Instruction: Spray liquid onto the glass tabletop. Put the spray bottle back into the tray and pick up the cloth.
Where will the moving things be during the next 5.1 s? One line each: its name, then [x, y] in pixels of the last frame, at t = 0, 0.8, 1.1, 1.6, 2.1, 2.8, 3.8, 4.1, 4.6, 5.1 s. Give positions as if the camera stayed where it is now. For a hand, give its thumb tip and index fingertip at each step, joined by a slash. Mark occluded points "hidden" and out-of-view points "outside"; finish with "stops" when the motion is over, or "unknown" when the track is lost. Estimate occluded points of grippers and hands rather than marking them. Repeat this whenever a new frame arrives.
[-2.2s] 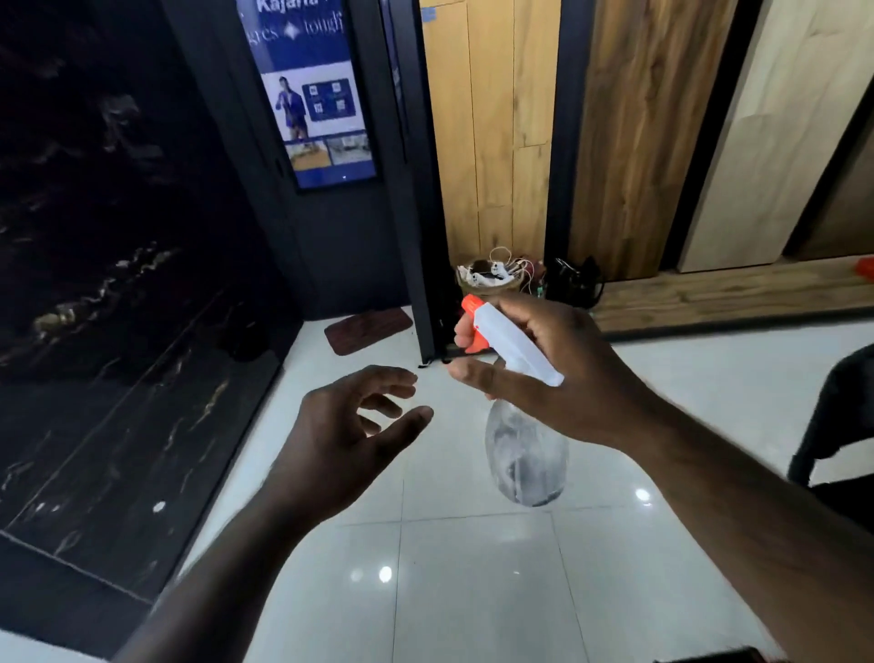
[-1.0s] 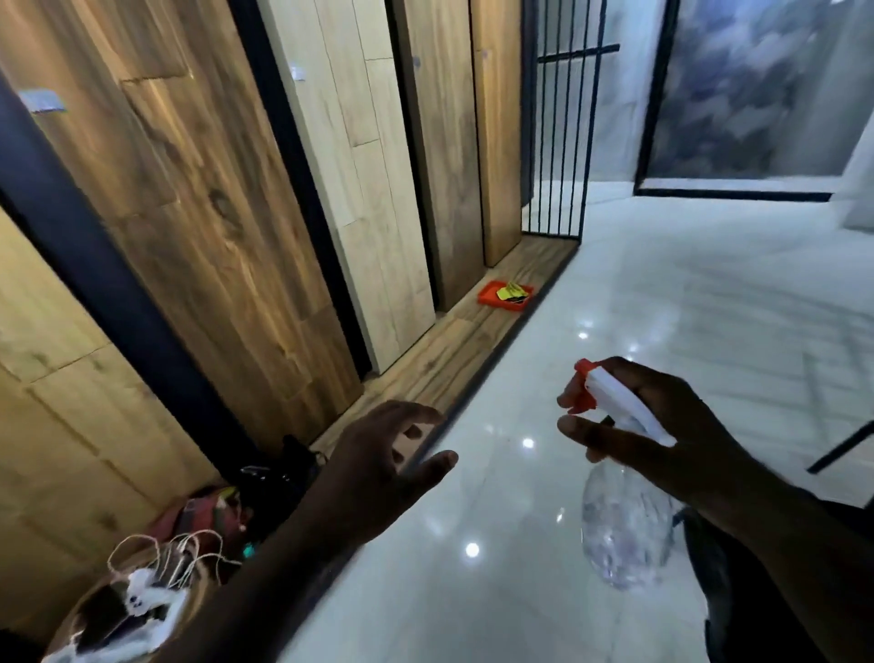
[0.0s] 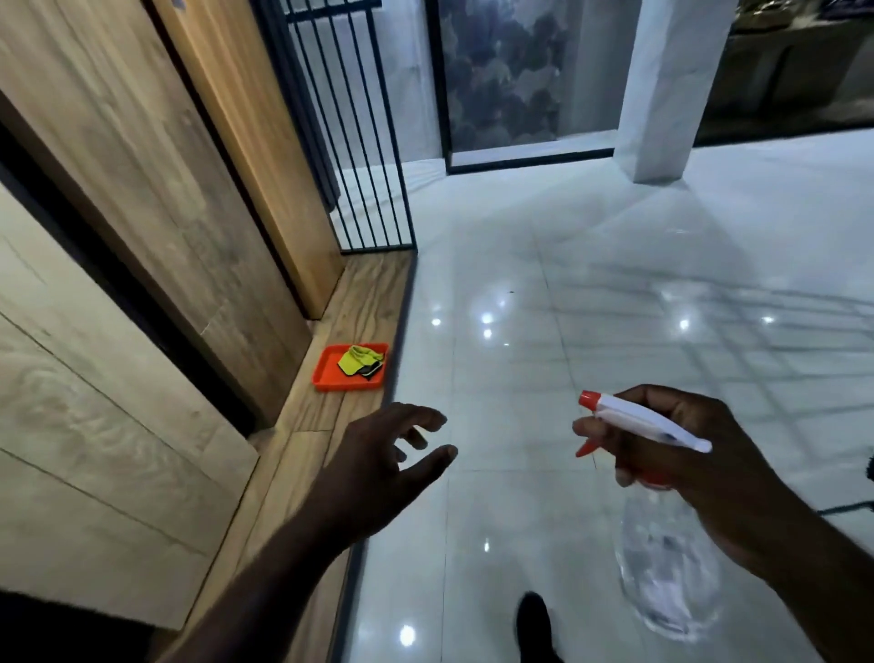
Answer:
clear spray bottle with white and red trigger: [662, 533] [408, 265] [377, 250] [351, 310] [326, 364] [332, 383] [332, 383] [332, 383] [332, 383] hidden
yellow cloth with black trim: [361, 361] [361, 361] [361, 361] [361, 361] [361, 361] [354, 362] [308, 318] [291, 280] [313, 232] [446, 225]
left hand: [449, 440]/[444, 412] [338, 267]/[337, 270] [329, 256]/[329, 269] [331, 300]/[336, 308] [329, 346]/[330, 353] [344, 361]/[346, 365] [316, 328]/[313, 335] [278, 275]/[278, 279] [325, 228]/[316, 237] [494, 218]/[503, 209]
right hand: [584, 430]/[582, 407] [381, 241]/[383, 236] [355, 227]/[356, 228] [334, 295]/[331, 296] [318, 347]/[316, 347] [352, 362]/[354, 350] [310, 299]/[312, 300] [307, 277]/[292, 282] [307, 227]/[299, 220] [428, 207]/[427, 195]

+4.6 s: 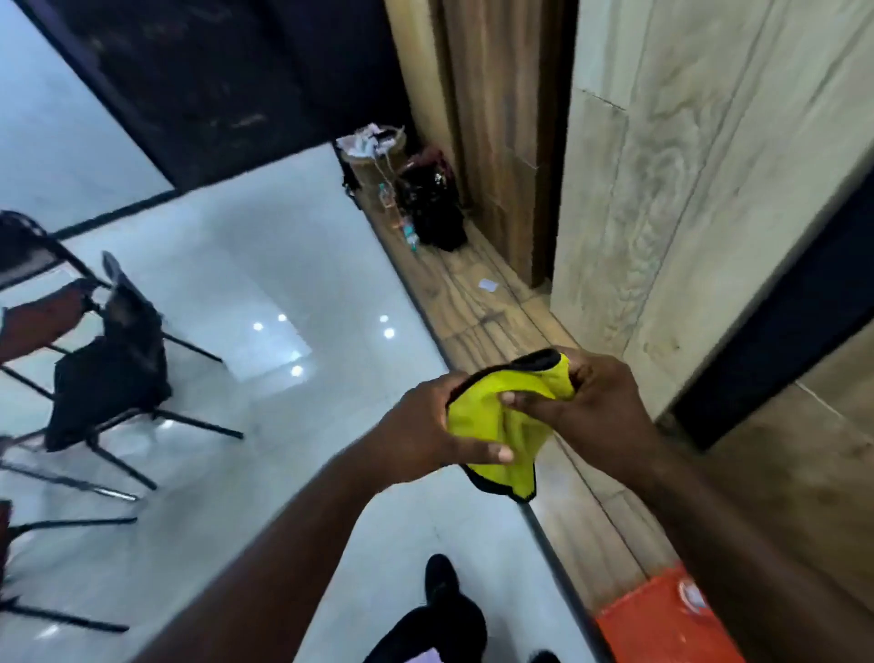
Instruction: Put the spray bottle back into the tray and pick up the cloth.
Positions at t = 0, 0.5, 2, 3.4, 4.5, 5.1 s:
yellow cloth with black trim: [505, 424] [105, 456] outside outside outside outside
left hand: [492, 456]/[481, 413] outside outside outside outside outside
right hand: [492, 396]/[496, 377] [89, 383]/[57, 359] outside outside outside outside

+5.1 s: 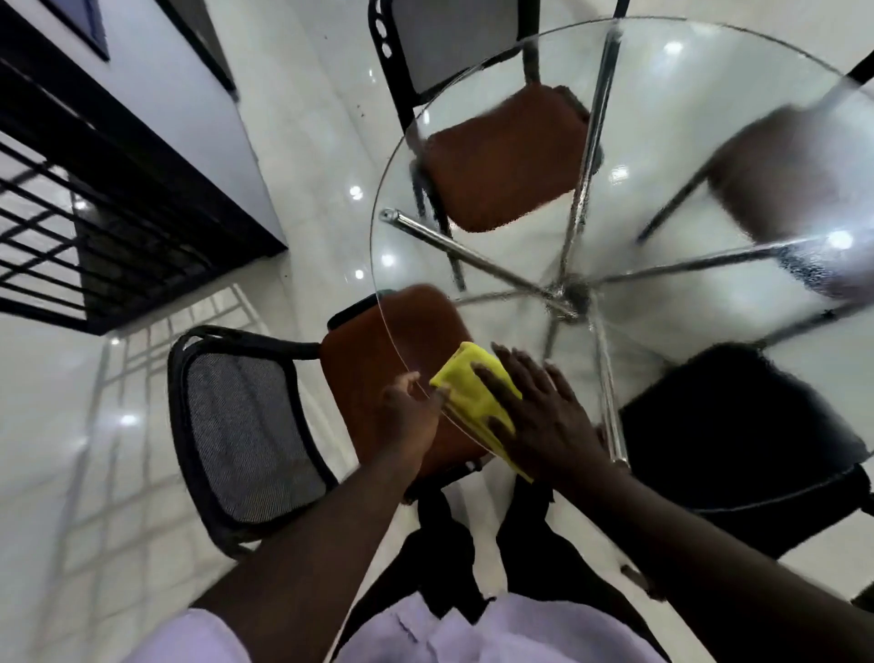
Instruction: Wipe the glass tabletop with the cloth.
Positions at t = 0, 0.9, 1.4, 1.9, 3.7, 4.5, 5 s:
yellow cloth with black trim: [478, 396] [393, 288] [416, 278] [480, 310] [420, 123] [465, 217] [538, 257]
left hand: [454, 384]/[425, 379] [374, 334]/[360, 326] [433, 335]/[408, 322] [413, 308]/[381, 290] [442, 237]/[422, 206] [428, 226]/[424, 195] unknown
right hand: [491, 416]/[490, 359] [392, 321]/[384, 285] [415, 303]/[402, 270] [481, 334]/[464, 299] [419, 142]/[413, 112] [472, 244]/[454, 219] [540, 285]/[534, 247]

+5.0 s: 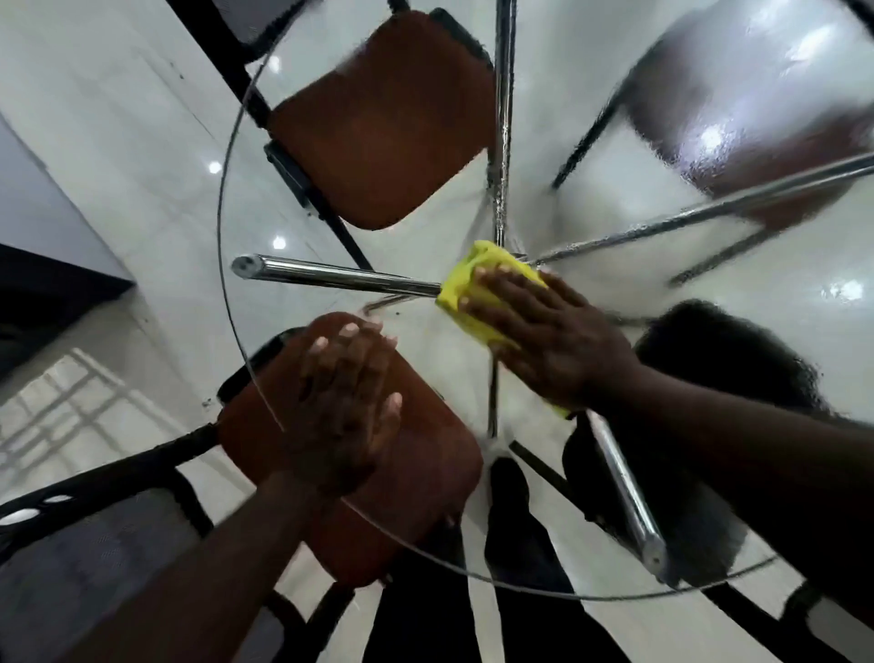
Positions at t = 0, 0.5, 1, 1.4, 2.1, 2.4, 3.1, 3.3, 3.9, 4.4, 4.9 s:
yellow cloth with black trim: [489, 294] [565, 345] [626, 405] [515, 519] [695, 458] [826, 459] [705, 646] outside hidden outside hidden
right hand: [499, 332]/[481, 281] [577, 364]/[567, 309] [600, 443]/[611, 391] [510, 576]/[497, 530] [659, 498]/[683, 450] [774, 465]/[825, 431] [686, 649]/[731, 597] outside unknown

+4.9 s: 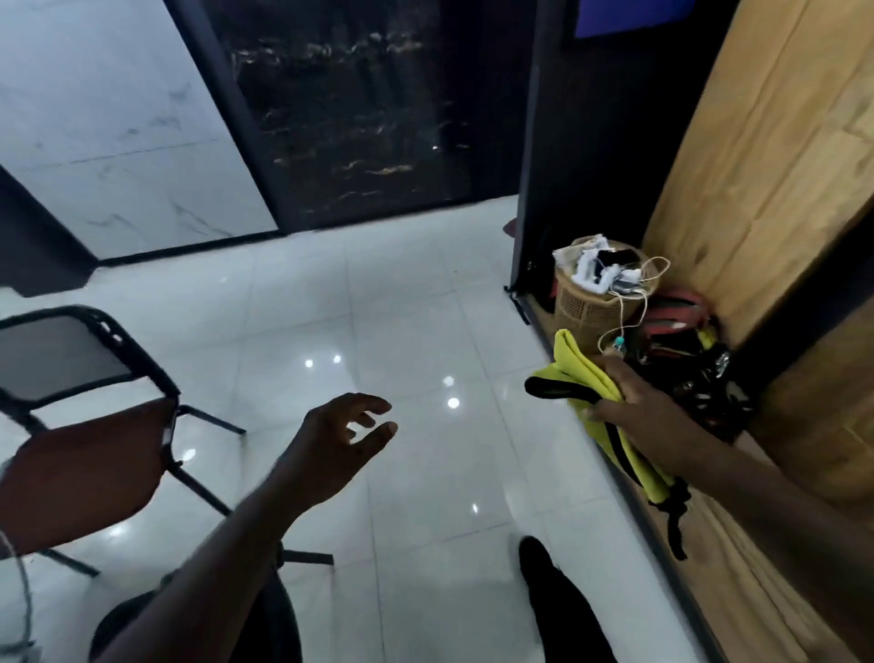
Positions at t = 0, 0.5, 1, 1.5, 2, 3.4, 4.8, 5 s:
yellow cloth with black trim: [601, 417] [384, 291] [212, 286] [77, 348] outside outside outside outside
left hand: [390, 422]/[388, 407] [279, 370]/[268, 364] [136, 369]/[126, 374] [51, 411]/[33, 410] outside outside outside outside
right hand: [569, 404]/[563, 360] [376, 299]/[354, 277] [214, 293]/[185, 287] [84, 347]/[48, 355] outside [13, 610]/outside outside outside

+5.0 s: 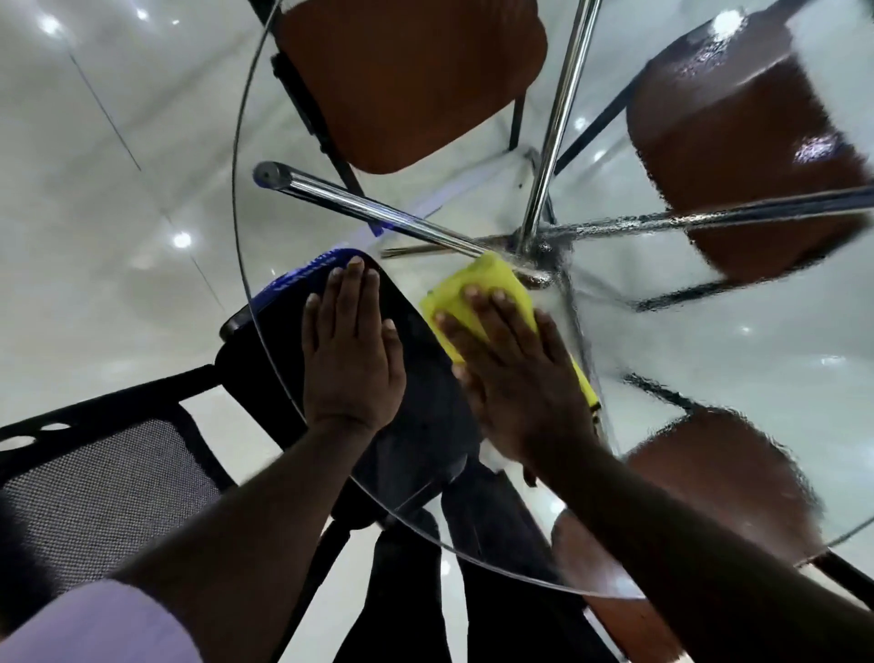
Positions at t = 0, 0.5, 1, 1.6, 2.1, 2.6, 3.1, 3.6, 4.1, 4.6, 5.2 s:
yellow cloth with black trim: [485, 312] [567, 253] [677, 360] [568, 513] [680, 441] [795, 318] [570, 188] [861, 309] [791, 511] [819, 423] outside
left hand: [379, 320]/[359, 271] [384, 322]/[361, 270] [385, 322]/[364, 275] [481, 511]/[486, 447] [524, 406]/[530, 339] [513, 372]/[514, 297] [515, 371]/[517, 295] [512, 368]/[517, 295] [601, 462]/[604, 394] [667, 381]/[700, 332] [670, 383]/[695, 327]
right hand: [456, 336]/[442, 284] [543, 306]/[536, 251] [589, 392]/[628, 342] [571, 557]/[561, 512] [657, 485]/[660, 437] [710, 344]/[759, 302] [558, 244]/[542, 193] [767, 341]/[812, 299] [715, 518]/[771, 480] [766, 451]/[801, 407] outside

